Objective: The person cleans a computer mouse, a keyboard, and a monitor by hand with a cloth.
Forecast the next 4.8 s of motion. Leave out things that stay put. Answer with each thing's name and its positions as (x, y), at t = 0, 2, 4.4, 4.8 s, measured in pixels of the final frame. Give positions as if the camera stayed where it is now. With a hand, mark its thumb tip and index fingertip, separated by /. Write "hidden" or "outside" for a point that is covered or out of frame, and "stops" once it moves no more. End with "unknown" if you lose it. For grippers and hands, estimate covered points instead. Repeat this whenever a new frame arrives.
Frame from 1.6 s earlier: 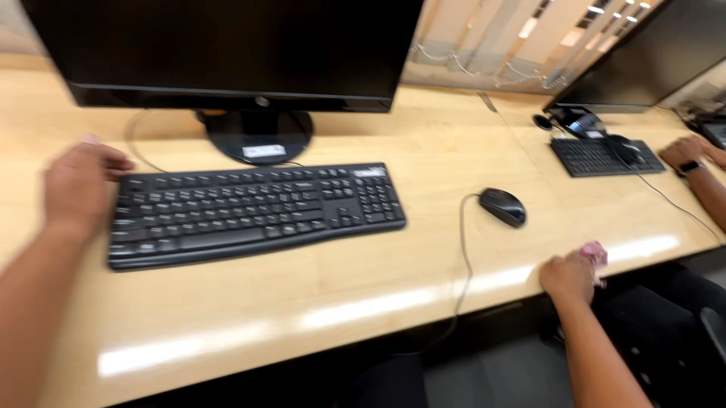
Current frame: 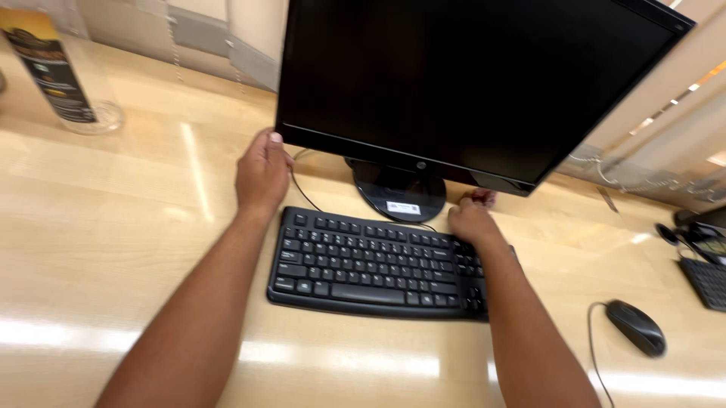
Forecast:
pink cloth: (483, 198) (456, 191) (550, 220) (411, 187)
black HP monitor: (454, 85) (438, 50) (492, 64) (456, 60)
left hand: (275, 135)/(282, 131) outside outside (319, 25)/(310, 61)
right hand: (453, 209)/(460, 204) (456, 217)/(444, 198) (543, 230)/(538, 220) (433, 210)/(414, 196)

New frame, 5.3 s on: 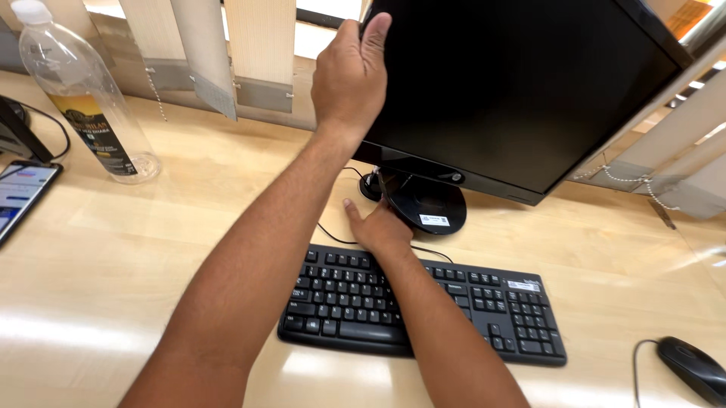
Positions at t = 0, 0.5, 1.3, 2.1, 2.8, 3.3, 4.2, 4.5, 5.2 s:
pink cloth: hidden hidden (231, 134) (240, 233) (220, 237) (207, 240) (398, 398) (421, 378) (565, 185)
black HP monitor: (505, 91) (498, 96) (460, 84) (461, 87) (461, 87) (461, 87) (461, 87) (470, 84) (475, 87)
clear plastic bottle with black and yellow label: (85, 104) (85, 104) (85, 104) (97, 77) (114, 57) (123, 73) stops
left hand: (384, 24)/(372, 62) (366, 19)/(367, 47) (324, 59)/(323, 95) (166, 133)/(91, 120) (161, 129)/(150, 145) (205, 149)/(204, 159) (299, 113)/(285, 95) (330, 59)/(328, 76) (325, 47)/(318, 69)
right hand: (347, 204)/(392, 193) (329, 219)/(326, 211) (211, 165)/(228, 130) (185, 268)/(218, 212) (265, 136)/(300, 125) (146, 271)/(164, 226) (413, 395)/(399, 402) (430, 367)/(424, 350) (610, 141)/(583, 157)

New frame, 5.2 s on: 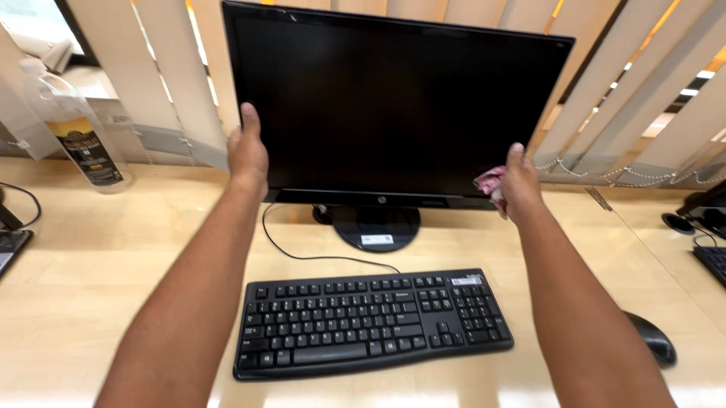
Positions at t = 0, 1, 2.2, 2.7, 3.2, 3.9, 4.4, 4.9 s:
pink cloth: (492, 185) (500, 181) (510, 328) (541, 343) (638, 349) (523, 264) (534, 292) (568, 318)
black HP monitor: (391, 113) (402, 113) (373, 161) stops
black Logitech keyboard: (372, 323) (372, 323) (379, 310) (386, 310) (384, 303) stops
black wired mouse: (653, 340) (653, 340) (653, 340) (653, 340) (653, 340) (529, 260) (544, 283) (546, 288)
left hand: (248, 102)/(254, 119) (258, 106)/(256, 124) (299, 367)/(264, 297) (300, 360)/(267, 289) (299, 355)/(264, 280) (303, 354)/(268, 278) stops
right hand: (517, 141)/(503, 158) (531, 137)/(514, 155) (477, 355)/(510, 301) (496, 353)/(550, 337) (643, 353)/(696, 333) (518, 273)/(553, 257) (536, 305)/(578, 281) (565, 288)/(592, 282)

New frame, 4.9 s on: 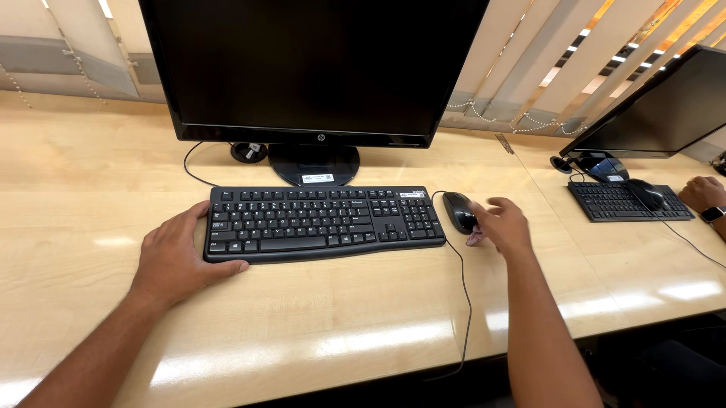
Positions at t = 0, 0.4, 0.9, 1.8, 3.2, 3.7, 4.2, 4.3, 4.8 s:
pink cloth: (475, 235) (477, 241) (419, 242) (370, 249) (446, 255) (463, 212) (447, 251) (411, 269) (521, 247)
black wired mouse: (459, 212) (479, 206) (478, 214) stops
left hand: (246, 271)/(206, 205) (243, 271)/(203, 204) (239, 269)/(199, 203) (233, 263)/(197, 191) (200, 223)/(179, 197) (204, 222)/(185, 198) (230, 272)/(197, 200) (227, 266)/(196, 198) (232, 280)/(206, 198)
right hand: (474, 208)/(494, 206) (463, 210)/(494, 205) (411, 257)/(425, 239) (347, 279)/(367, 261) (401, 275)/(432, 256) (430, 236)/(450, 210) (412, 265)/(435, 244) (394, 297)/(402, 262) (527, 265)/(514, 242)

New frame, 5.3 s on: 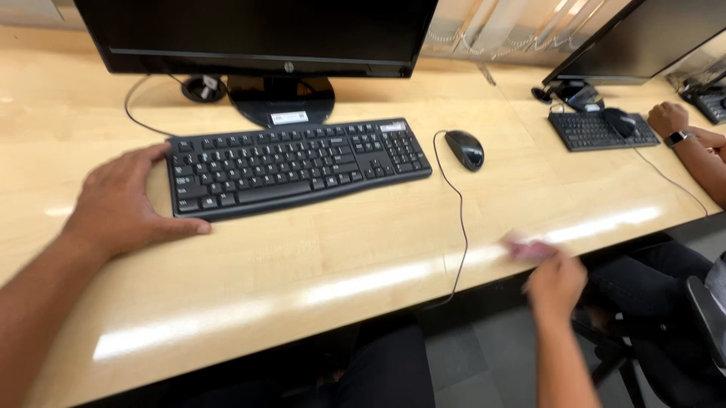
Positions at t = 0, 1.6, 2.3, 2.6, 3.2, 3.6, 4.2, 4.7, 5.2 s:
pink cloth: (531, 249) (355, 222) (263, 207) (443, 209) (254, 218) (115, 334) (54, 257) (37, 52) (90, 87)
left hand: (205, 235)/(160, 149) (172, 234)/(138, 145) (97, 156)/(105, 139) (54, 140)/(71, 125) (28, 226)/(44, 201) (150, 331)/(153, 308) (101, 283)/(115, 234) (111, 45)/(114, 33) (168, 71)/(168, 66)
right hand: (548, 263)/(536, 252) (345, 246)/(350, 211) (249, 270)/(257, 242) (390, 220)/(429, 201) (211, 272)/(245, 219) (250, 268)/(243, 242) (219, 286)/(222, 270) (225, 294)/(227, 290) (218, 301)/(223, 302)

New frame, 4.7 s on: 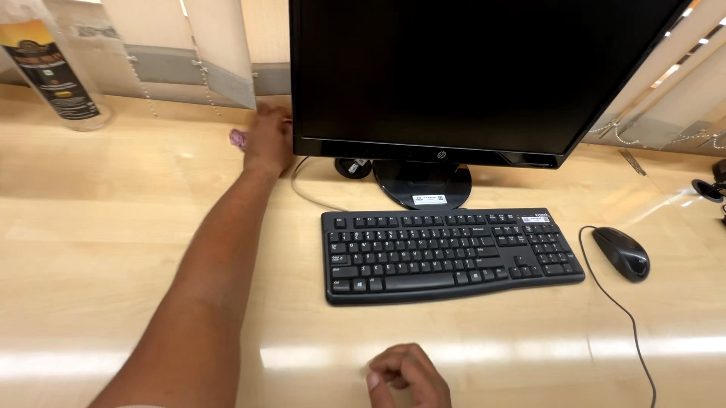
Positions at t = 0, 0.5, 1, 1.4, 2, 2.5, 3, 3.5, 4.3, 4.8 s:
pink cloth: (240, 138) (275, 166) (312, 197) (268, 346) (231, 175) (237, 115) (193, 144) (177, 360) (260, 128) (177, 97)
left hand: (291, 132)/(293, 123) (328, 152)/(326, 147) (302, 222)/(315, 215) (239, 379)/(268, 363) (256, 198)/(244, 168) (248, 134)/(253, 120) (208, 166)/(211, 145) (205, 377)/(216, 325) (297, 150)/(288, 128) (217, 98)/(201, 106)
right hand: (376, 373)/(378, 369) (368, 379)/(373, 381) (365, 371)/(371, 376) (365, 370)/(374, 374) (360, 367)/(368, 370) (350, 374)/(366, 382) (354, 368)/(365, 370) (360, 377)/(370, 383) (344, 389)/(358, 392) (344, 385)/(357, 387)

